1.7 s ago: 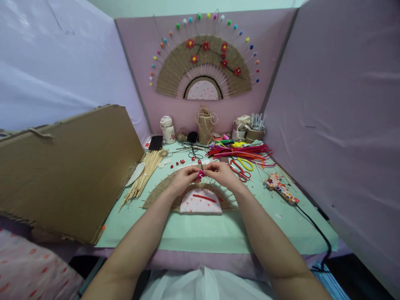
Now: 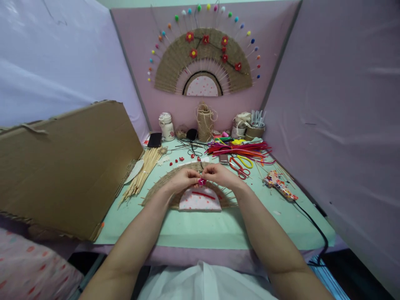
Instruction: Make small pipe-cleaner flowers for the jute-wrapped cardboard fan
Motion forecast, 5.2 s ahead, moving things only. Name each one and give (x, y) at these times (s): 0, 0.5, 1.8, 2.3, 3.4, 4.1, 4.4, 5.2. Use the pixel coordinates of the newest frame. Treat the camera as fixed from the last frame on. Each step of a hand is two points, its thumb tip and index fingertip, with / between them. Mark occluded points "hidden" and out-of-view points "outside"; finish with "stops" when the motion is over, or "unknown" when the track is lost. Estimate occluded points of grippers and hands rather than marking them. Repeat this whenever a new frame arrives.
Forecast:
pink pipe-cleaner flower: (202, 182) (194, 159) (196, 166) (187, 159) (196, 164) (193, 163) (194, 164) (186, 158)
left hand: (204, 181)/(203, 183) (193, 161)/(191, 159) (199, 167)/(199, 169) (190, 160)/(189, 160) (195, 166)/(195, 167) (194, 164)/(193, 166) (194, 165)/(194, 166) (190, 159)/(190, 157)
right hand: (201, 177)/(204, 180) (199, 164)/(199, 167) (200, 167)/(205, 168) (197, 164)/(197, 166) (199, 166)/(196, 158) (199, 167)/(195, 160) stops

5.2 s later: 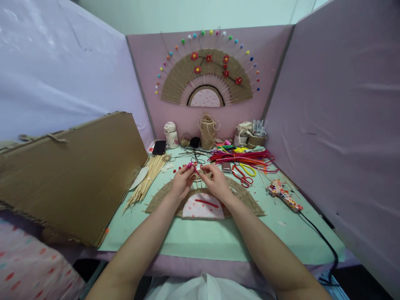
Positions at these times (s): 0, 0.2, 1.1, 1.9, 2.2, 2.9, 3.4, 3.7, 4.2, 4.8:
pink pipe-cleaner flower: (190, 166) (193, 167) (195, 170) (202, 172) (198, 168) (188, 165) (185, 163) (184, 162) (192, 167) (198, 170)
small red scissors: (243, 178) (243, 178) (243, 178) (243, 178) (243, 178) (243, 177) (223, 173) (206, 179) (240, 175) (241, 178)
left hand: (194, 167)/(194, 165) (196, 168)/(196, 167) (200, 172)/(193, 159) (206, 178)/(197, 162) (201, 173)/(194, 161) (193, 167)/(190, 160) (185, 164)/(183, 158) (184, 163)/(182, 157) (194, 169)/(193, 163) (197, 174)/(200, 167)
right hand: (201, 174)/(201, 170) (200, 175)/(198, 172) (200, 175)/(201, 178) (204, 176)/(200, 176) (220, 165)/(215, 162) (247, 181)/(245, 179) (224, 174)/(220, 167) (207, 182)/(206, 175) (243, 179)/(244, 177) (201, 179)/(201, 177)

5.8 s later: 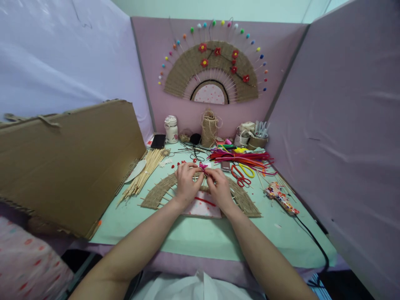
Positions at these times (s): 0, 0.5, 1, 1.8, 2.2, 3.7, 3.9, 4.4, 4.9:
pink pipe-cleaner flower: (203, 167) (205, 170) (207, 174) (208, 171) (206, 173) (199, 167) (195, 164) stops
small red scissors: (241, 178) (241, 178) (241, 178) (241, 178) (241, 178) hidden (239, 176) (225, 169) (203, 182)
left hand: (202, 173)/(203, 171) (202, 174)/(203, 173) (201, 177)/(206, 177) (207, 175)/(201, 166) (202, 173)/(199, 168) (202, 169)/(200, 169) (198, 166)/(196, 164) (193, 163)/(191, 162) (194, 164)/(193, 163)
right hand: (209, 176)/(203, 172) (212, 175)/(206, 173) (213, 175)/(207, 173) (212, 175)/(209, 177) (209, 176)/(207, 179) (231, 173)/(230, 171) (244, 180)/(242, 178) (225, 171)/(223, 167) (202, 184)/(202, 179)

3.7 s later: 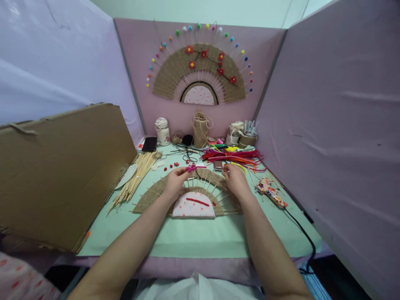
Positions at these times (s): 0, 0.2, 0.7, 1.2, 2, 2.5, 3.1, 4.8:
pink pipe-cleaner flower: (191, 168) (186, 166) (182, 162) (184, 164) (190, 168) (190, 169) (192, 170) hidden
small red scissors: hidden (230, 175) (216, 169) (195, 183) (200, 184) (200, 184) (201, 185) (203, 186)
left hand: (194, 170)/(192, 170) (190, 168)/(188, 166) (185, 164)/(183, 163) (186, 165)/(184, 164) (190, 170)/(191, 168) stops
right hand: (223, 172)/(222, 170) (235, 178)/(234, 176) (217, 170)/(215, 167) (194, 186)/(194, 180) (194, 186)/(194, 181) (194, 185)/(193, 182) (195, 186)/(195, 185) (195, 187)/(197, 192)

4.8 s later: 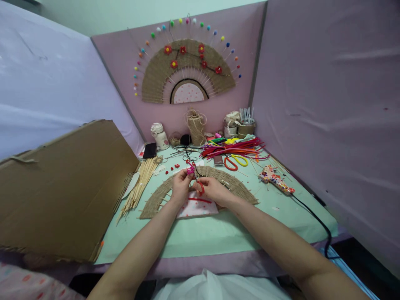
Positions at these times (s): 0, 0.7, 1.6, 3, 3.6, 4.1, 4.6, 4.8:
pink pipe-cleaner flower: hidden (191, 170) (185, 169) (201, 178) (202, 178) (200, 175) (196, 175) (196, 174)
small red scissors: (199, 185) (199, 185) (210, 174) (202, 171) (202, 172) (202, 171) (201, 176) (201, 177)
right hand: (193, 187)/(196, 191) (192, 186)/(196, 190) (201, 173)/(205, 178) (202, 172)/(203, 169) (202, 176)/(202, 171) (201, 175)/(201, 173) (198, 177)/(198, 175) (197, 177)/(195, 174)

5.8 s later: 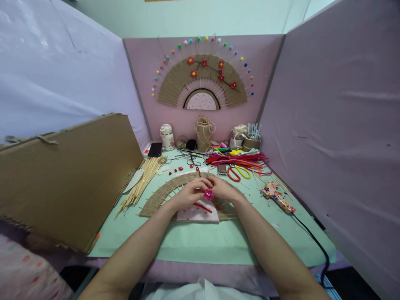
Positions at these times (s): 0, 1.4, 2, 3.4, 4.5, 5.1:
pink pipe-cleaner flower: (209, 194) (197, 174) (201, 178) (200, 182) (199, 181) (175, 158)
small red scissors: (208, 178) (237, 176) stops
left hand: (210, 195)/(210, 196) (195, 177)/(196, 176) (203, 180)/(202, 179) (202, 186)/(200, 182) (199, 178)/(199, 177) (177, 157)/(176, 157)
right hand: (204, 191)/(206, 188) (221, 171)/(218, 171) (203, 179)/(202, 180) (200, 186)/(199, 186) (203, 182)/(199, 181) (207, 177)/(203, 177)

